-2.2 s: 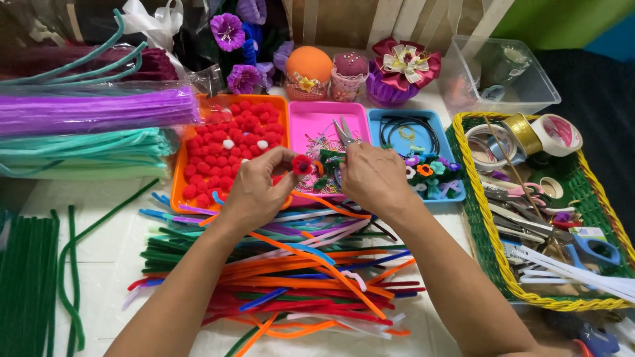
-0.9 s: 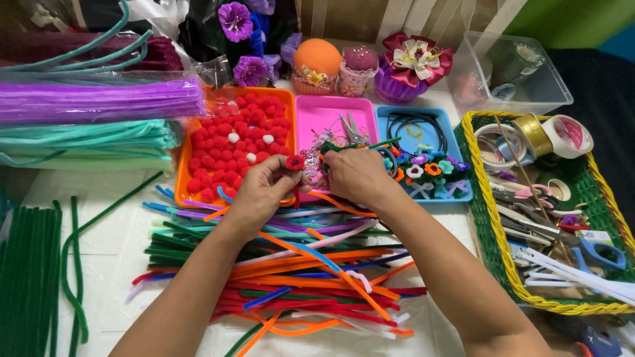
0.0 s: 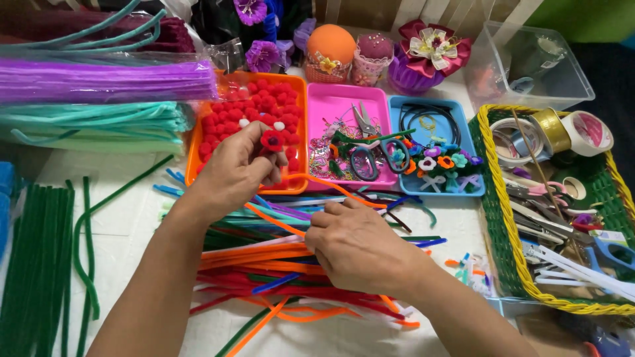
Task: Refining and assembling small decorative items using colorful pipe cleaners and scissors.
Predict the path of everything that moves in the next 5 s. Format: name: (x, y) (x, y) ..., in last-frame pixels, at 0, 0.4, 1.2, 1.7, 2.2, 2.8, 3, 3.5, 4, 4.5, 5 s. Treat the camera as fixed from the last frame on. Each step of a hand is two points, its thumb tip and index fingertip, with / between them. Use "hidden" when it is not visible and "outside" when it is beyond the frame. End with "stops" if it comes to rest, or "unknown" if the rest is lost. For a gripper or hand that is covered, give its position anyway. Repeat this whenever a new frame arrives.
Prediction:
red pipe cleaner flower: (272, 141) (247, 216) (196, 199) (119, 163) (334, 146) (339, 126) (342, 130) (350, 136) (355, 146) (352, 137) (395, 195)
long green pipe cleaner stem: hidden hidden (248, 215) (237, 153) (406, 180) (400, 157) (402, 149) (382, 156) (384, 152) (384, 150) (388, 171)
left hand: (268, 161)/(278, 152) (244, 233)/(243, 226) (197, 206)/(202, 200) (154, 169)/(143, 160) (347, 162)/(336, 165) (332, 138)/(344, 135) (335, 143)/(349, 139) (346, 147)/(357, 147) (350, 155)/(359, 149) (347, 148)/(350, 137) (378, 195)/(380, 207)
right hand: (315, 247)/(326, 255) (310, 239)/(321, 241) (291, 242)/(297, 239) (300, 252)/(284, 225) (378, 167)/(362, 155) (418, 155)/(409, 155) (431, 147)/(423, 152) (393, 155)/(388, 154) (401, 151)/(394, 155) (395, 154)/(390, 156) (395, 150)/(397, 166)

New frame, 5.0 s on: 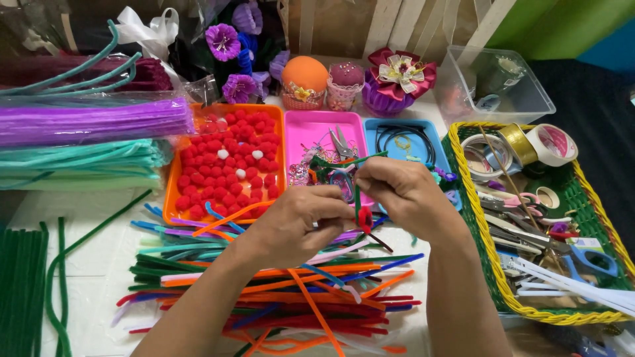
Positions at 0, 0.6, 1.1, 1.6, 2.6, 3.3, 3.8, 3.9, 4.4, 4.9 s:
red pipe cleaner flower: (365, 219) (327, 178) (348, 180) (327, 182) hidden (322, 175) (332, 164) (330, 160) (328, 174) (328, 177)
long green pipe cleaner stem: (357, 196) (335, 194) (339, 173) (319, 189) (326, 186) (314, 185) (320, 173) (319, 169) (324, 188) (322, 188)
left hand: (348, 220)/(352, 232) (315, 186)/(316, 187) (331, 186)/(341, 188) (312, 182)/(310, 182) (317, 188)/(313, 194) (306, 176)/(303, 180) (310, 166)/(315, 168) (308, 164)/(311, 167) (321, 183)/(336, 180) (335, 189)/(333, 180)
right hand: (362, 175)/(365, 191) (352, 196)/(344, 204) (356, 177)/(341, 186) (335, 193)/(334, 202) (341, 183)/(339, 194) (325, 191)/(324, 204) (324, 181)/(311, 189) (319, 185)/(306, 192) (333, 200)/(319, 205) (335, 198)/(317, 201)

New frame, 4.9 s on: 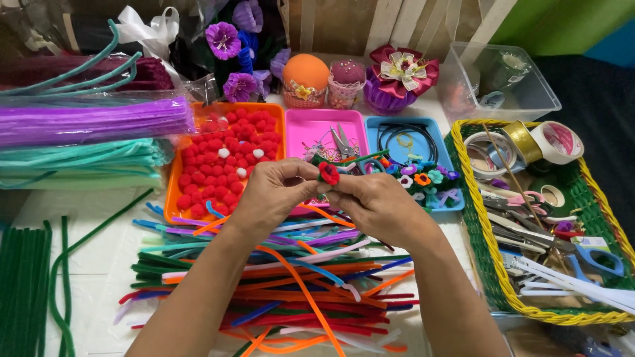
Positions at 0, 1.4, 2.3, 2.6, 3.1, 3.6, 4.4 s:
red pipe cleaner flower: (328, 175) (336, 179) (341, 183) (340, 183) (334, 175) (338, 179) (331, 171)
long green pipe cleaner stem: (322, 185) (352, 141) (368, 150) (375, 150) (372, 146) (371, 148) (366, 144)
left hand: (335, 187)/(333, 178) (325, 180)/(331, 175) (329, 183)/(335, 180) (331, 185)/(336, 179) (325, 180)/(332, 173) (328, 182)/(335, 177) (321, 178)/(327, 176)
right hand: (336, 195)/(317, 198) (344, 174)/(343, 185) (350, 185)/(342, 190) (351, 183)/(340, 188) (356, 166)/(343, 175) (344, 178)/(341, 186) (349, 162)/(333, 176)

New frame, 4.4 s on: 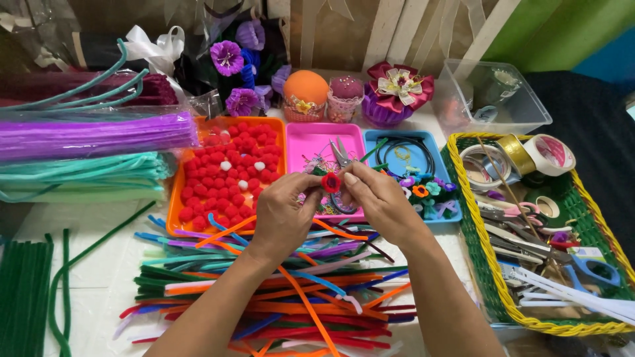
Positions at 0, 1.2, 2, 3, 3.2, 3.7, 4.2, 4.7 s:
red pipe cleaner flower: (331, 182) (297, 152) (290, 152) (289, 151) (287, 150) (287, 151) (295, 151) (314, 160)
long green pipe cleaner stem: (365, 157) (332, 160) (334, 162) (333, 161) (333, 159) (331, 160) (312, 172) (315, 171)
small green pipe cleaner leaf: hidden hidden hidden hidden hidden hidden (320, 192) (322, 173)
left hand: (322, 190)/(328, 188) (297, 168)/(295, 153) (289, 165)/(291, 152) (287, 164)/(289, 152) (287, 163)/(288, 152) (287, 162)/(287, 152) (294, 168)/(293, 153) (314, 174)/(315, 166)
right hand: (349, 174)/(334, 187) (317, 205)/(312, 196) (323, 199)/(319, 197) (323, 210)/(315, 211) (325, 202)/(311, 206) (325, 215)/(317, 218) (328, 189)/(318, 188) (325, 173)/(317, 167)

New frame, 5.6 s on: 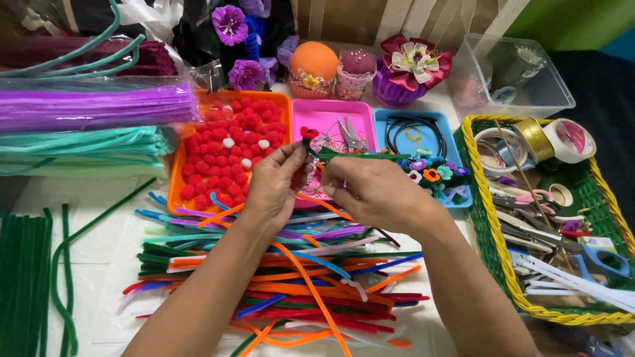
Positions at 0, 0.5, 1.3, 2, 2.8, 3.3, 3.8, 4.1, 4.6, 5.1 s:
red pipe cleaner flower: (310, 134) (310, 133) (318, 136) (329, 143) (334, 144) (347, 150) stops
long green pipe cleaner stem: (359, 156) (360, 157) (320, 152) (327, 158) (331, 159) (338, 160) stops
small green pipe cleaner leaf: hidden hidden (329, 163) (332, 158) (334, 158) (340, 160) stops
left hand: (305, 149)/(305, 145) (305, 149)/(307, 142) (312, 150)/(316, 142) (322, 152)/(327, 147) (327, 157)/(330, 149) (335, 167)/(338, 146) (334, 168)/(339, 150) (337, 168)/(339, 152) (329, 162)/(334, 155) (338, 168)/(337, 155)
right hand: (328, 187)/(328, 185) (335, 272)/(334, 262) (340, 159)/(332, 151) (346, 150)/(338, 149) (346, 150)/(344, 148) (343, 152)/(335, 161) (350, 157)/(342, 167) (354, 156)/(350, 168) (353, 151)/(352, 166) (353, 155)/(347, 172)

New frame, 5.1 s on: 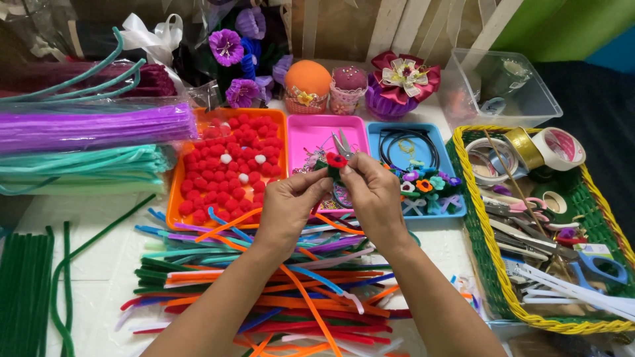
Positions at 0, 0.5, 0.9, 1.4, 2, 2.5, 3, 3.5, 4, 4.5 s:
red pipe cleaner flower: (336, 161) (336, 159) (340, 160) (331, 154) (338, 156) (332, 154) (326, 159) (373, 204) (334, 169) (375, 219)
long green pipe cleaner stem: (333, 175) (333, 184) (334, 188) (334, 188) (331, 178) (328, 180) (322, 185) (356, 190) (321, 184) (354, 198)
small green pipe cleaner leaf: (334, 174) (332, 173) (332, 173) (328, 170) (331, 172) (326, 168) (320, 172) (359, 201) (323, 171) (363, 211)
left hand: (332, 181)/(331, 168) (326, 182)/(332, 168) (323, 181)/(329, 171) (319, 179)/(327, 174) (328, 184)/(331, 164) (318, 175)/(325, 163) (309, 173)/(310, 166) (339, 204)/(356, 206) (313, 173)/(313, 173) (344, 207)/(348, 216)
right hand: (345, 168)/(341, 184) (347, 170)/(339, 182) (347, 173)/(336, 183) (342, 171)/(330, 164) (343, 171)/(344, 174) (336, 171)/(338, 171) (339, 200)/(337, 209) (361, 175)/(351, 189) (325, 205)/(326, 209) (354, 180)/(355, 195)

